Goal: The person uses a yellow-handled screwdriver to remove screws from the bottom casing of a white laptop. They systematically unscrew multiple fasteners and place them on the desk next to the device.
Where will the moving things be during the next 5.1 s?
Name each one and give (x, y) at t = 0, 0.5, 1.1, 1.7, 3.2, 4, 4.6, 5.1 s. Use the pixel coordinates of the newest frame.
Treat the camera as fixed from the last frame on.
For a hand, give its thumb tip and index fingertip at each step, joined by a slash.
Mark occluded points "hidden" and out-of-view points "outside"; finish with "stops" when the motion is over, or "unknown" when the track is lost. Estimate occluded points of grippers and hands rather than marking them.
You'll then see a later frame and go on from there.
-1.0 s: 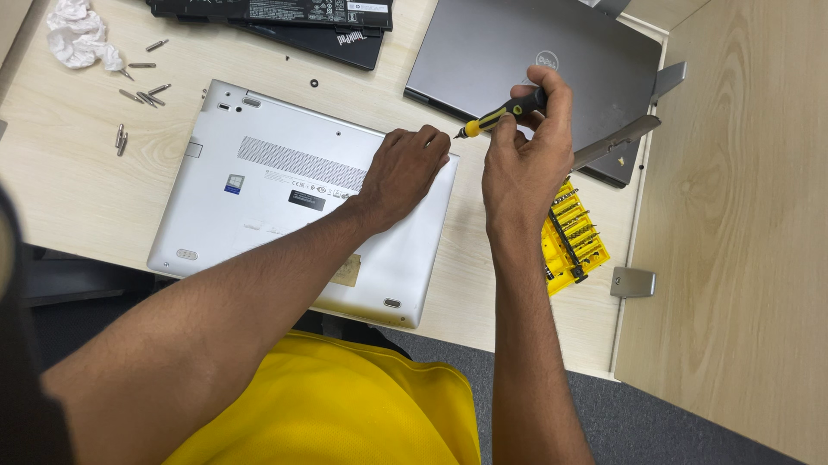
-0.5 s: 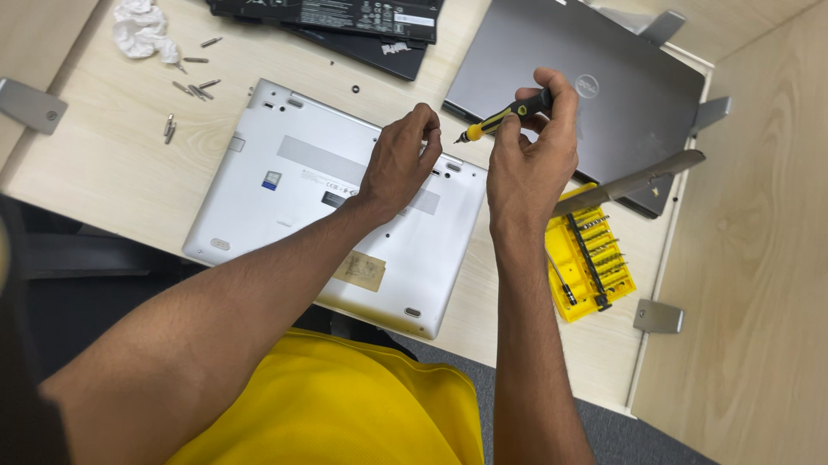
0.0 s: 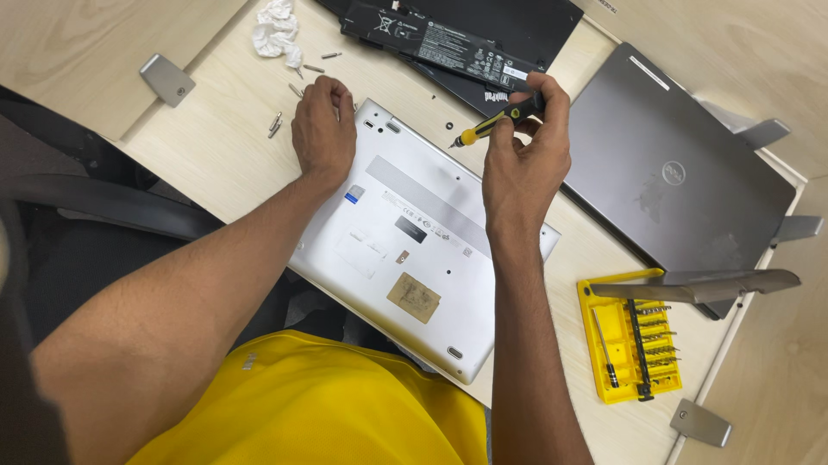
yellow and black screwdriver: (499, 120) (463, 106) (449, 109) (441, 102) (422, 109) stops
left hand: (346, 95)/(341, 96) (335, 109)/(336, 106) (338, 104)/(343, 97) (342, 112)/(346, 109) (353, 122)/(356, 120) stops
right hand: (507, 122)/(527, 77) (470, 108)/(485, 67) (457, 106)/(472, 68) (447, 101)/(464, 61) (425, 109)/(440, 71) stops

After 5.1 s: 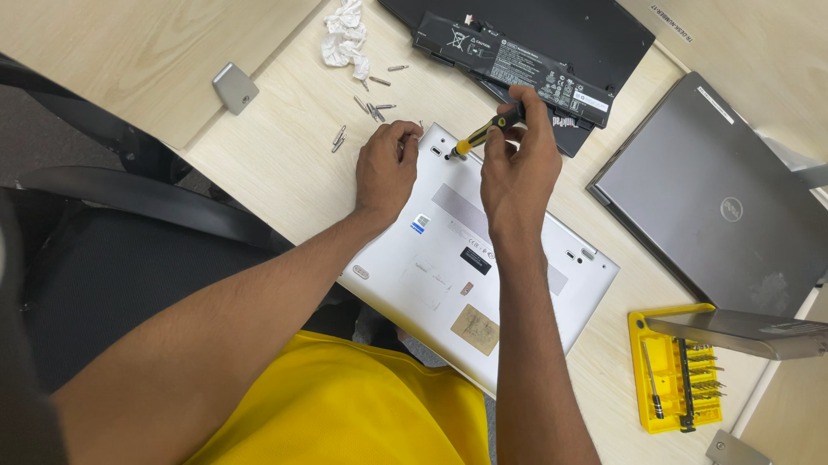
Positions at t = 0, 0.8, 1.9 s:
right hand: (494, 133)/(509, 94) (483, 119)/(498, 88) (498, 129)/(490, 96)

